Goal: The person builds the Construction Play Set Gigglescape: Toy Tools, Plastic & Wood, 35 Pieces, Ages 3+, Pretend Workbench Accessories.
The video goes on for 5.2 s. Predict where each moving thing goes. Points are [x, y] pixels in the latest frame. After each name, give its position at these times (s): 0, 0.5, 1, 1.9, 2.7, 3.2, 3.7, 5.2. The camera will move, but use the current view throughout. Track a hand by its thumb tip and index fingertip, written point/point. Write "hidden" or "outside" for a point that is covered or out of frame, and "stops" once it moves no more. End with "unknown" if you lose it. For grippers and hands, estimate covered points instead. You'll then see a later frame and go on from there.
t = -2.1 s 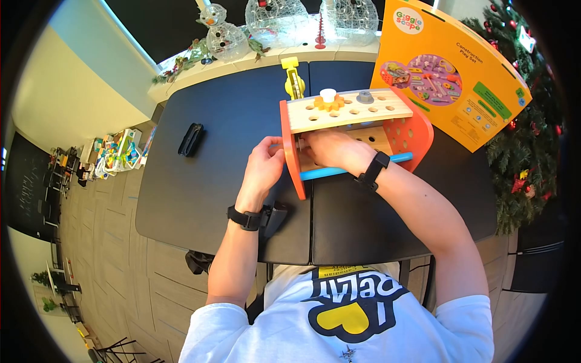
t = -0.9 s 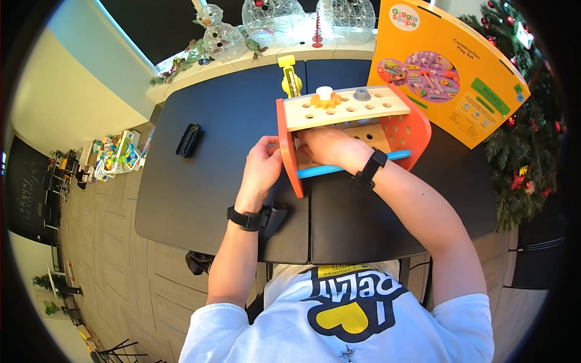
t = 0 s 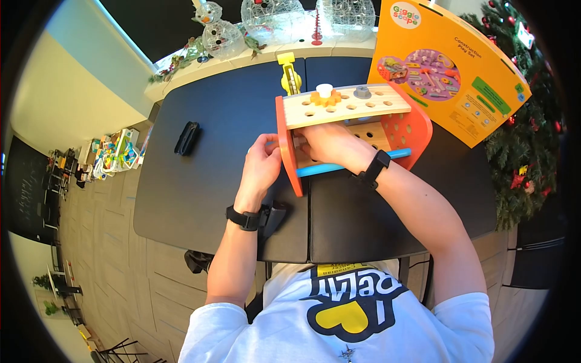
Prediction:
wooden toy workbench with orange sides: [351, 127] [351, 127] [351, 127] [351, 127] [345, 110] [341, 111] [341, 116] [336, 114]
teal three-hole strip: hidden hidden hidden [256, 179] [256, 179] [257, 177] [258, 174] [295, 113]
left hand: [282, 142]/[281, 139] [285, 140]/[282, 138] [286, 140]/[282, 137] [265, 114]/[276, 128] [284, 133]/[277, 106] [289, 156]/[282, 113] [269, 150]/[265, 144] [255, 116]/[252, 93]
right hand: [304, 147]/[295, 132] [302, 147]/[296, 134] [300, 151]/[294, 136] [422, 90]/[414, 87] [412, 100]/[398, 88] [402, 128]/[402, 105] [400, 130]/[401, 111] [401, 111]/[398, 84]

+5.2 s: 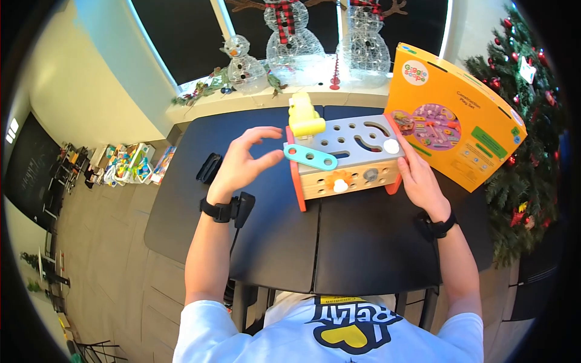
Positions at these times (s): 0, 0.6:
left hand: [277, 156]/[276, 136] [213, 179]/[206, 175]
right hand: [401, 159]/[399, 135] [393, 178]/[398, 145]

